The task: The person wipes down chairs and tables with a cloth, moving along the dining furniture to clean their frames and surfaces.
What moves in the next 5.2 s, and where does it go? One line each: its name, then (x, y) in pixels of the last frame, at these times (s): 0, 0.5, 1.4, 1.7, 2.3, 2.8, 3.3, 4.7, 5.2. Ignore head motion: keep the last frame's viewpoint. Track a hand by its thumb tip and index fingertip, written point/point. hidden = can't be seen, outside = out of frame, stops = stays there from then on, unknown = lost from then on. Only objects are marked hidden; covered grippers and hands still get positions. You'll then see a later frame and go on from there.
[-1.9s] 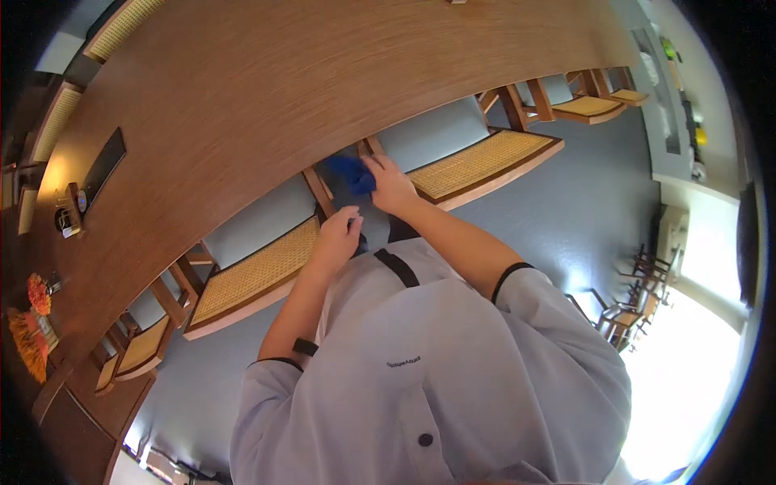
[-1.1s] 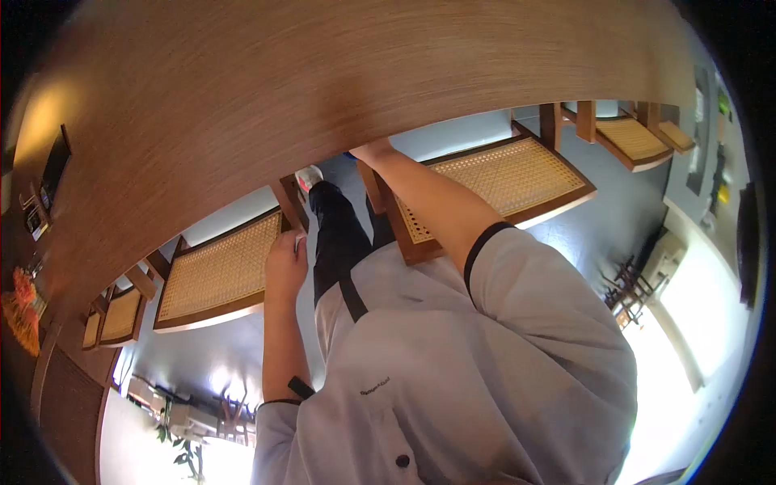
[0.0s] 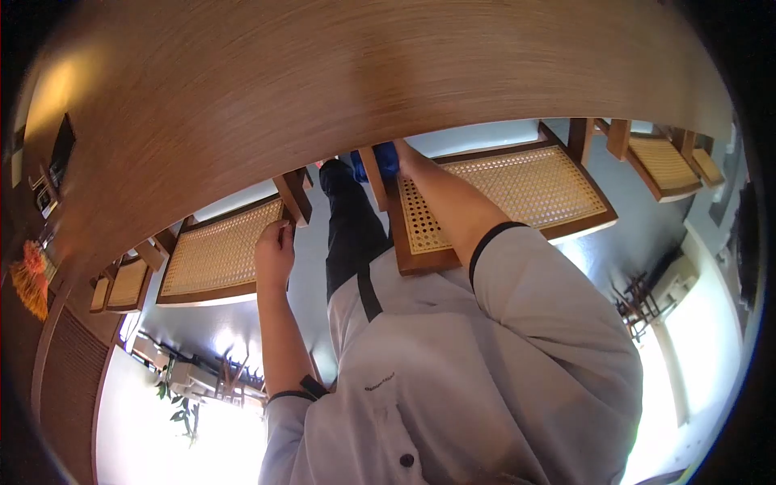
blue cloth: (380, 160) (380, 151) (374, 147) (374, 156) (290, 186) (271, 167) (288, 186) (305, 175) (290, 179)
left hand: (287, 227)/(286, 223) (290, 226)/(289, 221) (257, 252)/(259, 245) (250, 253)/(252, 245) (265, 278)/(259, 264) (267, 279)/(261, 261) (266, 280)/(257, 257) (263, 278)/(256, 263) (263, 279)/(256, 264)
right hand: (378, 129)/(373, 130) (373, 114)/(374, 112) (369, 160)/(384, 149) (365, 179)/(385, 168) (285, 214)/(302, 194) (268, 169)/(287, 150) (263, 171)/(282, 144) (291, 155)/(299, 150) (273, 197)/(302, 177)

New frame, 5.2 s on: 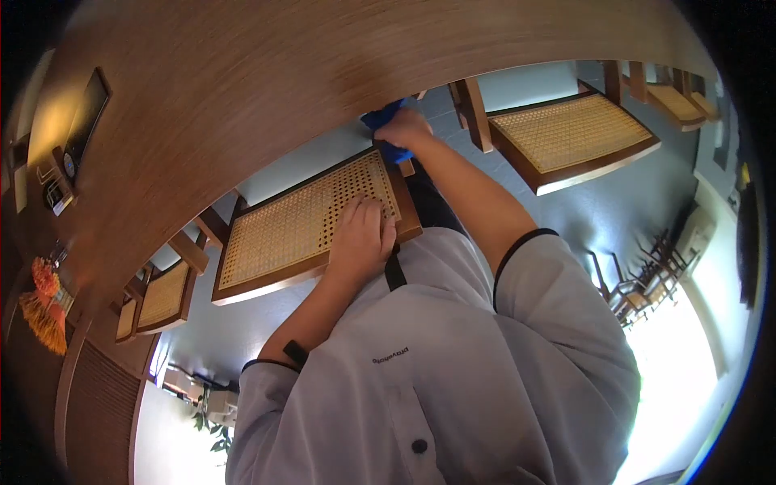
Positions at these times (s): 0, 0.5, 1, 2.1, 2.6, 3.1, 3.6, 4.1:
blue cloth: (387, 126) (409, 140) (394, 148) (376, 239) (393, 238) (395, 230) (250, 286) (249, 291)
left hand: (390, 221)/(378, 204) (389, 220)/(378, 205) (385, 220)/(374, 207) (281, 267)/(277, 259) (278, 257)/(273, 254) (282, 273)/(277, 266) (219, 298)/(218, 288) (212, 306)/(212, 297)
right hand: (372, 143)/(394, 127) (403, 136)/(397, 139) (382, 156)/(385, 156) (364, 232)/(371, 221) (387, 229)/(395, 216) (379, 221)/(393, 209) (232, 279)/(243, 270) (233, 285)/(246, 273)

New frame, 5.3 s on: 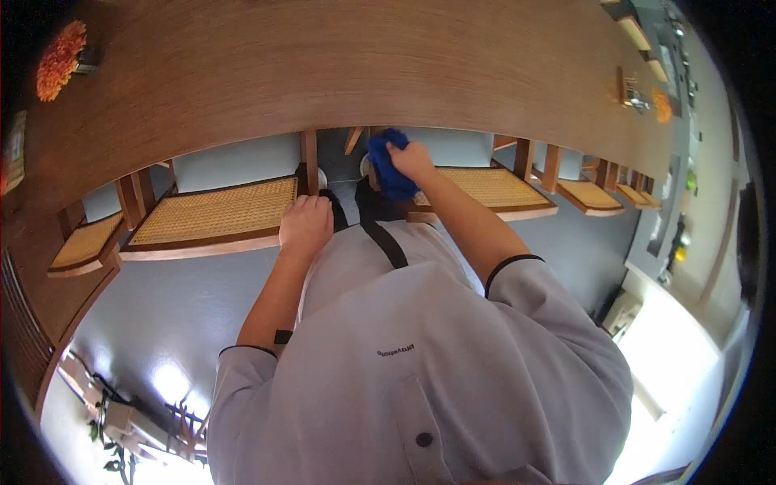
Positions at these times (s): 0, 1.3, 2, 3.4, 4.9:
blue cloth: (389, 162) (372, 149) (364, 158) (372, 154) (373, 150)
left hand: (329, 207)/(323, 209) (317, 201)/(315, 201) (314, 201)/(315, 197) (315, 197)/(314, 196) (325, 210)/(319, 212)
right hand: (386, 147)/(400, 154) (365, 123)/(355, 135) (375, 114)/(363, 124) (382, 109)/(372, 119) (360, 117)/(371, 105)

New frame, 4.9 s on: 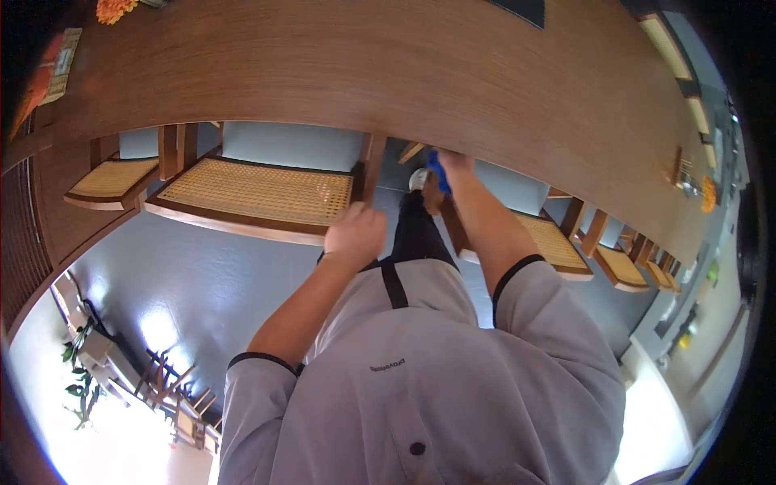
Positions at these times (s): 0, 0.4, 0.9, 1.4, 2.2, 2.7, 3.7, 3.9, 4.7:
blue cloth: (438, 171) (436, 172) (371, 165) (378, 166) (386, 164) (372, 173) (374, 175) (364, 165) (376, 219)
left hand: (380, 224)/(374, 223) (325, 226)/(321, 218) (280, 208)/(271, 206) (275, 207)/(270, 209) (271, 199)/(271, 193) (276, 198)/(273, 192) (365, 166)/(365, 159) (372, 128)/(368, 122) (380, 212)/(372, 202)
right hand: (434, 134)/(447, 125) (430, 184)/(444, 183) (358, 162)/(378, 162) (365, 147)/(380, 147) (383, 122)/(379, 127) (368, 145)/(384, 142) (375, 156)/(381, 167) (369, 123)/(388, 112) (378, 201)/(365, 201)

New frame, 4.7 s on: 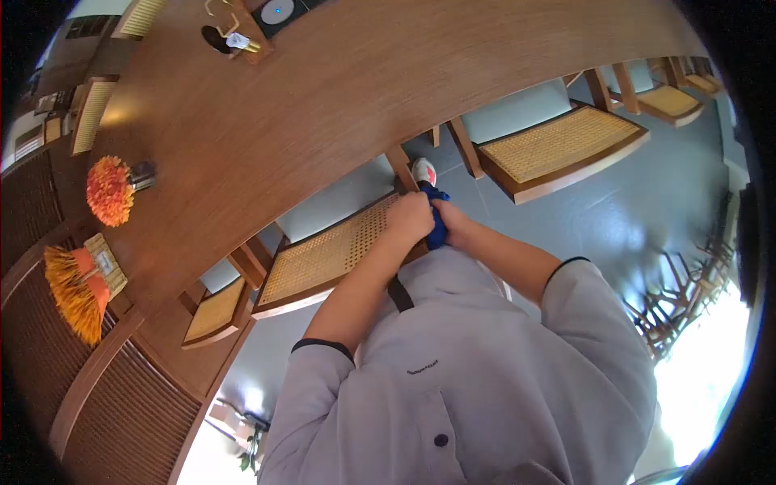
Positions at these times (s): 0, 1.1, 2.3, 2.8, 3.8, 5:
blue cloth: (434, 216) (296, 306) (390, 282) (295, 314) (241, 311) (251, 260)
left hand: (432, 210)/(420, 205) (286, 320)/(272, 309) (388, 282)/(383, 262) (295, 311)/(285, 298) (237, 300)/(221, 291) (248, 258)/(235, 244)
right hand: (427, 199)/(418, 206) (286, 307)/(294, 296) (390, 287)/(370, 260) (299, 319)/(273, 301) (229, 313)/(212, 296) (244, 257)/(256, 244)

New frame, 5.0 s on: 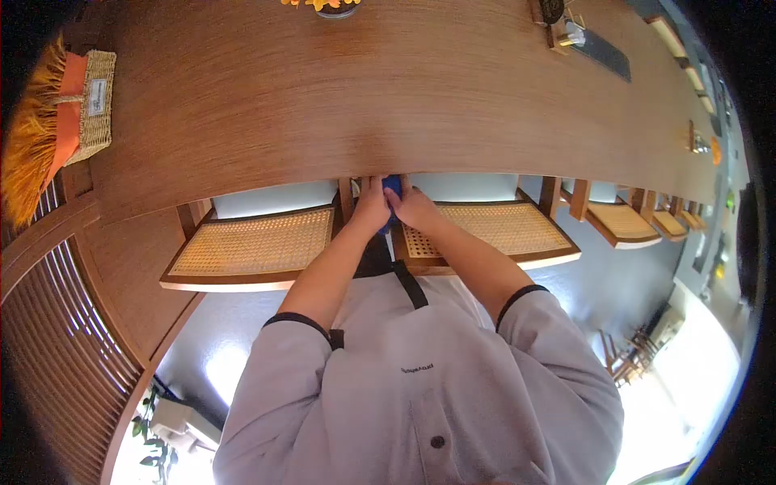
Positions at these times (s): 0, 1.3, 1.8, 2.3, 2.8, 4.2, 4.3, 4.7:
blue cloth: (390, 196) (388, 187) (382, 197) (341, 215) (336, 214) (342, 196) (344, 204) (340, 198)
left hand: (385, 193)/(381, 167) (374, 169)/(368, 159) (379, 206)/(373, 206) (336, 221)/(330, 202) (327, 216)/(320, 196) (341, 168)/(333, 158) (350, 178)/(345, 171) (343, 170)/(331, 155)
right hand: (388, 189)/(401, 181) (379, 171)/(378, 160) (376, 207)/(395, 201) (341, 231)/(358, 203) (349, 226)/(356, 204) (350, 168)/(363, 168) (355, 184)/(361, 183) (355, 163)/(360, 163)

